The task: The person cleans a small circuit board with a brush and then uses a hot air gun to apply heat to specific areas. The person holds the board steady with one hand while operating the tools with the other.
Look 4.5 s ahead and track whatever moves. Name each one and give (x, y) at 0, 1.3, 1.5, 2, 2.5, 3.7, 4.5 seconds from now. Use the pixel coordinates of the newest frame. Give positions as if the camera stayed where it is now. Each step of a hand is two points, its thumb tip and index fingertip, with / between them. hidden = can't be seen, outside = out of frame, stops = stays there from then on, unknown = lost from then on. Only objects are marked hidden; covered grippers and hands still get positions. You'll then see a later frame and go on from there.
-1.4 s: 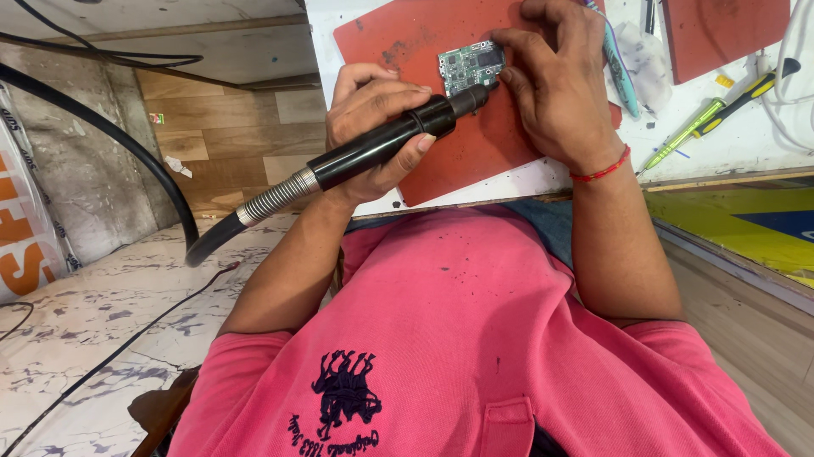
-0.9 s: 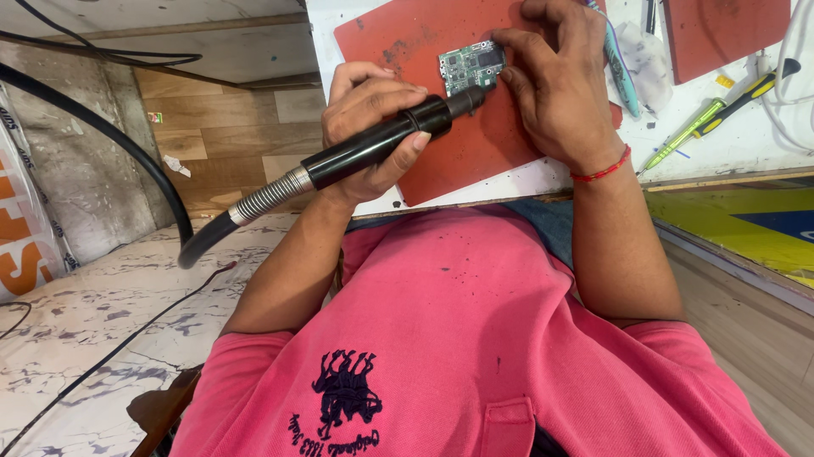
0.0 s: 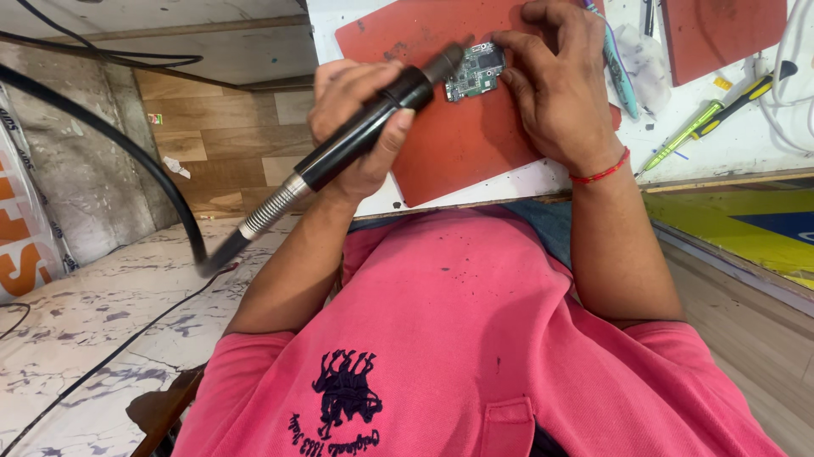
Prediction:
left hand: (416, 117)/(400, 76) (419, 124)/(402, 81) (419, 131)/(408, 88) (423, 127)/(410, 85) (428, 134)/(415, 82) (419, 127)/(407, 87) (420, 131)/(408, 84)

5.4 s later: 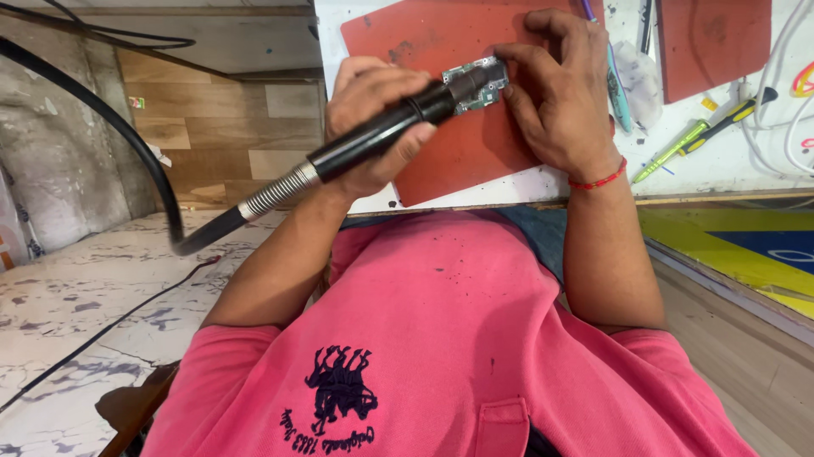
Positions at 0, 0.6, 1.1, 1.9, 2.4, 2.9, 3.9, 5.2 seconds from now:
small green circuit board: (476, 84) (475, 81) (474, 81) (485, 69) (489, 64) (480, 78) (475, 83) (468, 87)
left hand: (431, 132)/(420, 87) (439, 141)/(429, 93) (430, 131)/(416, 83) (428, 132)/(416, 89) (407, 128)/(398, 83) (424, 125)/(414, 83) (436, 148)/(429, 105) (419, 134)/(408, 90)
right hand: (512, 86)/(502, 57) (510, 87)/(504, 57) (508, 88)/(507, 55) (520, 78)/(520, 39) (524, 76)/(525, 38) (517, 83)/(514, 51) (510, 86)/(510, 55) (502, 89)/(501, 47)

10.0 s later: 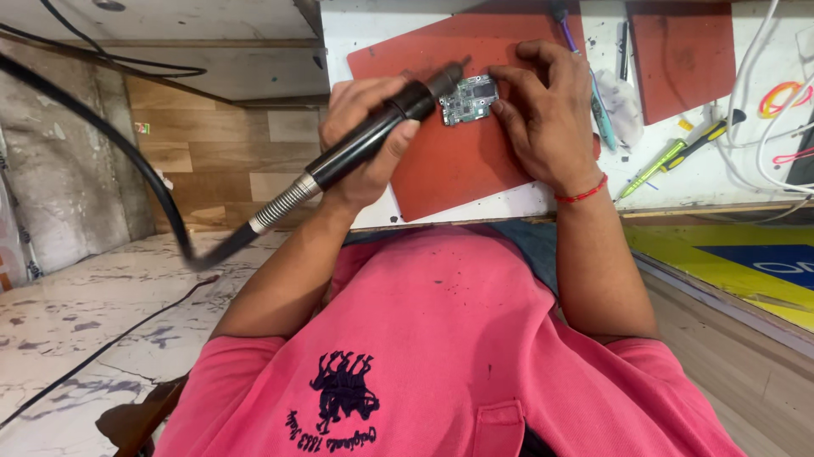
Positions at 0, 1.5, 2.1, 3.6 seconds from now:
small green circuit board: (468, 99) (461, 77) (454, 75) (460, 62)
left hand: (417, 136)/(404, 96) (425, 133)/(412, 92) (421, 135)/(405, 92) (406, 122)/(384, 89)
right hand: (496, 106)/(496, 78) (491, 73)/(476, 39) (487, 73)/(474, 40) (480, 82)/(475, 36)

